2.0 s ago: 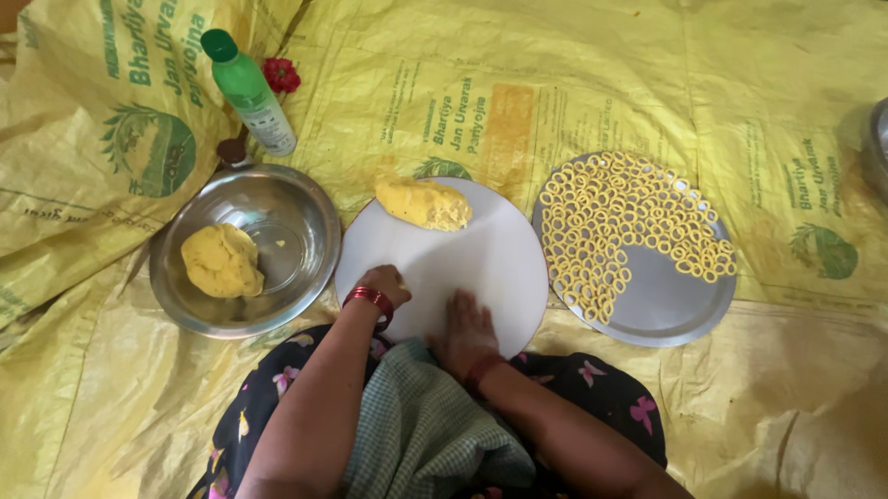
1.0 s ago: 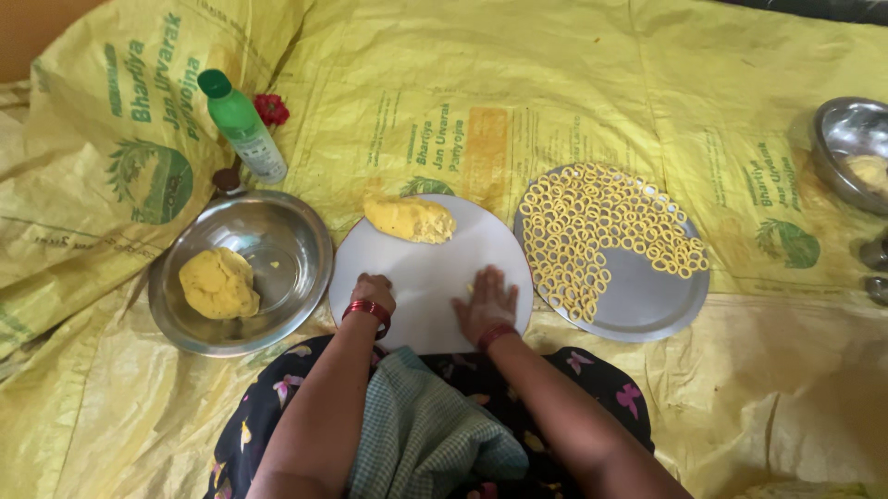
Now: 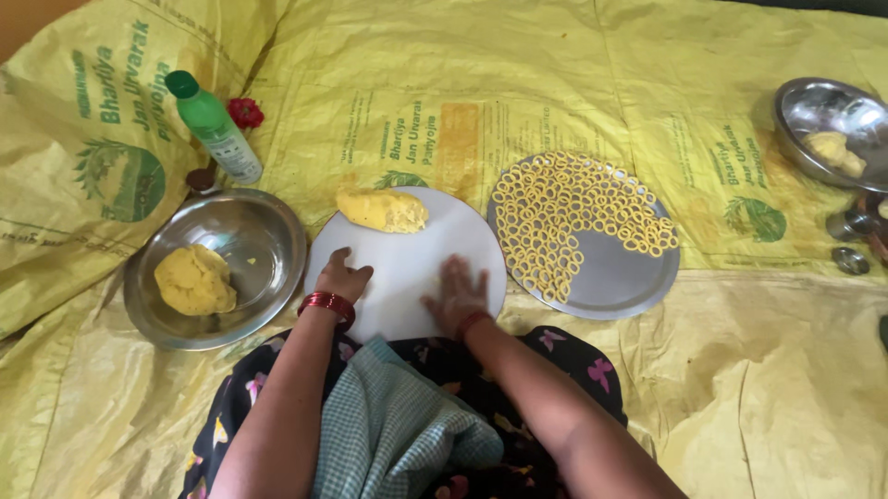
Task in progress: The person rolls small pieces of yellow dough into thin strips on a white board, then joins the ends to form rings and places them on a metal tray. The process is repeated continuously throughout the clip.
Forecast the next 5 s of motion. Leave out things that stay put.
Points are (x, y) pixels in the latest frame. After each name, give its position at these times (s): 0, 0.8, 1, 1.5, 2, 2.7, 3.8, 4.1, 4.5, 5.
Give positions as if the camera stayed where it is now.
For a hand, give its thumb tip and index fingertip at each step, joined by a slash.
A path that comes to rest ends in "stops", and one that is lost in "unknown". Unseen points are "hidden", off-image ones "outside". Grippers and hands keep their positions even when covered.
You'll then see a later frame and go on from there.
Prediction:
thin yellow dough strip: hidden (446, 282) (445, 285) (469, 263) (444, 260) (406, 290) (472, 252) (462, 251) stops
left hand: (370, 269)/(347, 249) (394, 255)/(375, 240) (393, 257)/(375, 244) (383, 251)/(368, 241) (383, 254)/(374, 251) (377, 255)/(369, 252) (378, 261)/(369, 256) (379, 258)/(371, 255) (378, 255)/(370, 251) (376, 250)/(370, 248)
right hand: (422, 297)/(446, 261) (420, 316)/(452, 286) (416, 322)/(448, 288) (462, 258)/(492, 233) (421, 269)/(456, 244) (405, 287)/(429, 257) (471, 243)/(496, 223) (394, 299)/(415, 263) (435, 258)/(459, 232) (394, 289)/(429, 260)

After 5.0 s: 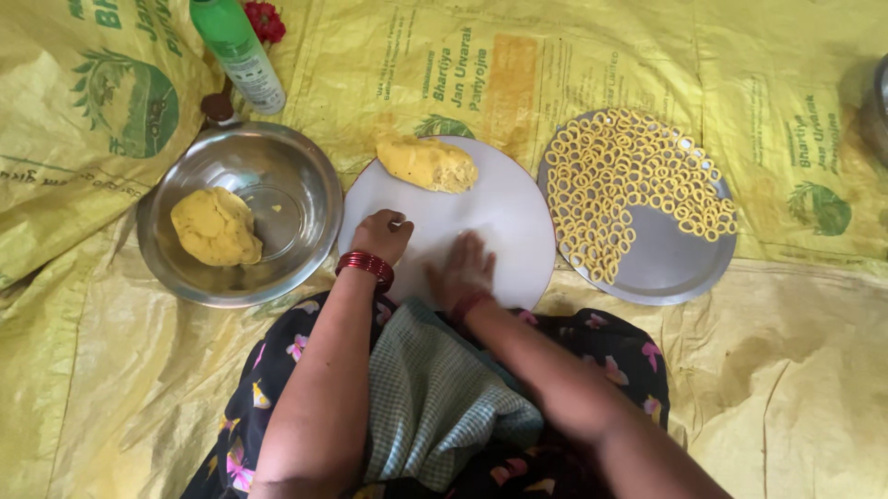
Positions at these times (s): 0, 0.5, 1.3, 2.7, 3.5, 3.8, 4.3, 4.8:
thin yellow dough strip: (495, 227) (500, 229) (477, 229) (512, 223) (516, 227) (492, 254) (503, 243) (489, 259)
left hand: (409, 224)/(401, 218) (412, 228)/(404, 223) (413, 231)/(406, 228) (419, 226)/(408, 220) (414, 226)/(404, 219) (414, 227)/(403, 220) (416, 230)/(407, 223) (420, 241)/(409, 233)
right hand: (425, 265)/(464, 233) (503, 226)/(532, 198) (457, 260)/(480, 222) (485, 247)/(524, 215) (502, 232)/(545, 216) (462, 292)/(499, 265) (478, 263)/(521, 239) (458, 301)/(491, 269)

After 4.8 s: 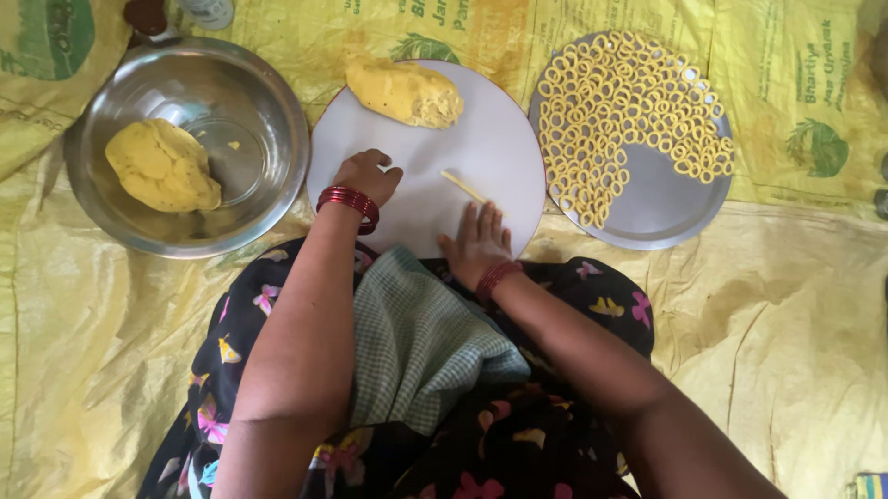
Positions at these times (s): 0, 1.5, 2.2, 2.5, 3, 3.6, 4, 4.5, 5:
thin yellow dough strip: (473, 193) (471, 185) (467, 207) (466, 206) (471, 200) (465, 210) (473, 190) (464, 208) (469, 201)
left hand: (398, 171)/(385, 161) (406, 189)/(389, 176) (379, 109)/(364, 98) (396, 122)/(382, 110) (376, 153)/(363, 142) (373, 152)/(363, 141) (379, 147)/(368, 136) (372, 149)/(360, 138) (367, 158)/(356, 147)
right hand: (439, 237)/(474, 203) (424, 218)/(453, 174) (404, 253)/(430, 207) (398, 243)/(424, 194) (413, 228)/(433, 180) (390, 257)/(403, 207) (403, 208)/(428, 158) (384, 242)/(400, 190) (390, 213)/(409, 168)

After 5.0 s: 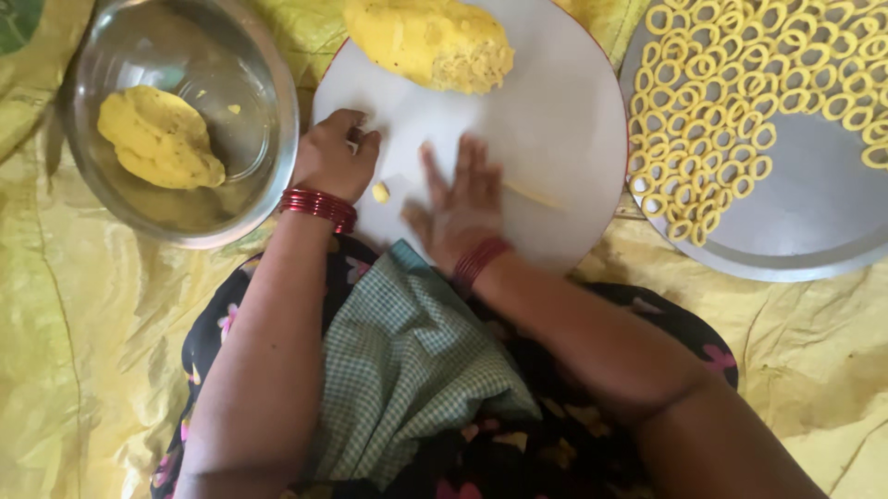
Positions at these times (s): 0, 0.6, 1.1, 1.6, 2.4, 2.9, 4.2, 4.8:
thin yellow dough strip: (511, 187) (513, 196) (522, 133) (524, 138) hidden hidden (553, 107) (519, 126)
left hand: (373, 136)/(361, 118) (378, 147)/(365, 130) (383, 147)/(369, 130) (383, 144)/(371, 127) (383, 134)/(369, 117) (384, 128)/(373, 112) (367, 115)/(356, 98) (368, 111)/(358, 94)
right hand: (405, 208)/(430, 145) (411, 203)/(459, 145) (476, 136)/(542, 76) (494, 152)/(539, 93) (475, 164)/(511, 101) (409, 186)/(444, 118) (545, 127)/(577, 68) (485, 208)/(513, 141)

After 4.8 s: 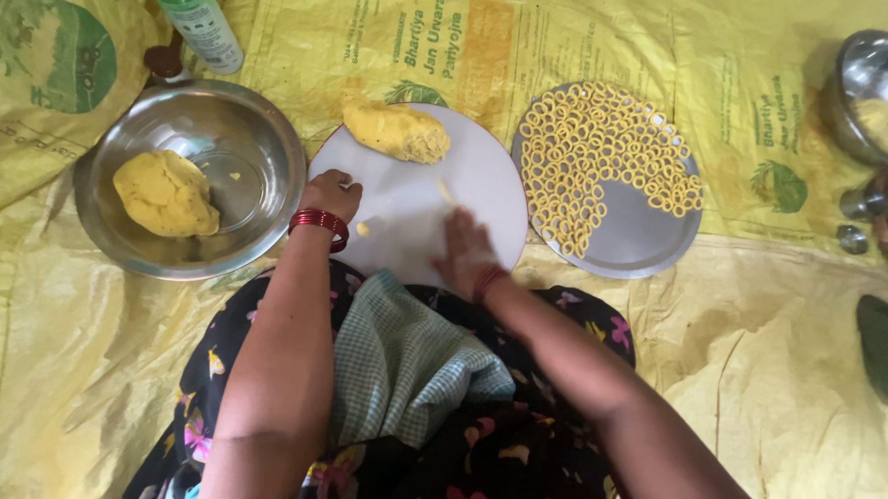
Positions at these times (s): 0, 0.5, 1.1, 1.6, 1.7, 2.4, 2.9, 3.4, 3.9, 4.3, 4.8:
thin yellow dough strip: (454, 205) (476, 202) (481, 204) (475, 207) (479, 209) (466, 213) (468, 214) (470, 211) (459, 227) (454, 223) (450, 222)
left hand: (357, 186)/(346, 179) (361, 191)/(350, 185) (363, 191)/(352, 185) (366, 190)/(355, 184) (367, 191)/(357, 185) (368, 188)/(357, 182) (368, 187)/(358, 180) (368, 186)/(359, 182) stops
right hand: (431, 260)/(449, 216) (477, 207)/(499, 192) (466, 228)/(499, 200) (458, 234)/(489, 208) (478, 220)/(502, 203) (441, 269)/(480, 236) (445, 269)/(481, 236) (451, 259)/(488, 228) (430, 290)/(451, 248) (435, 254)/(451, 213) (424, 272)/(440, 225)

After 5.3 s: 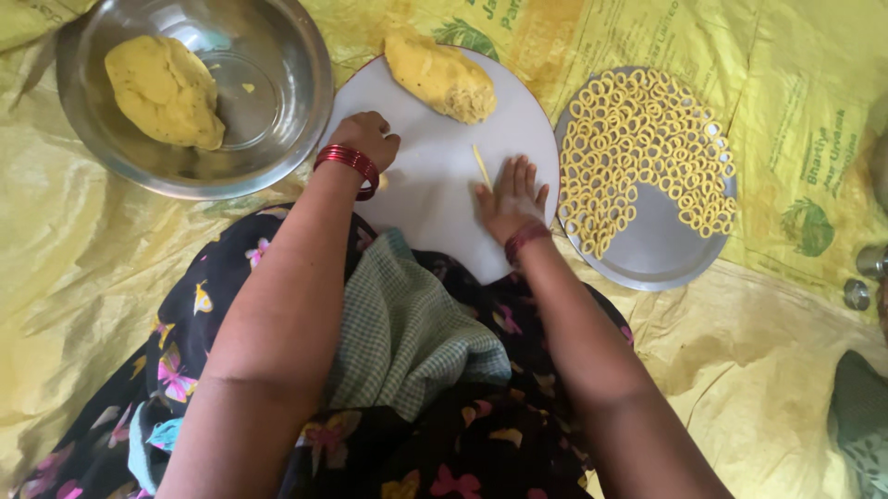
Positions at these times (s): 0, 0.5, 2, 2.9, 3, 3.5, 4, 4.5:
thin yellow dough strip: (490, 187) (438, 180) (433, 214) (470, 201) (472, 202) (464, 172) (455, 181) (456, 193)
left hand: (396, 136)/(385, 128) (397, 139)/(387, 130) (424, 186)/(425, 185) (450, 200)/(442, 203) (450, 199)/(444, 202) (447, 149)/(449, 152) (445, 159)/(448, 163) (440, 172)/(443, 178)
right hand: (478, 183)/(513, 156) (393, 206)/(427, 168) (492, 191)/(491, 182) (458, 203)/(458, 192) (459, 201)/(460, 191) (470, 193)/(469, 180) (467, 192)/(466, 184) (459, 172)/(463, 149)

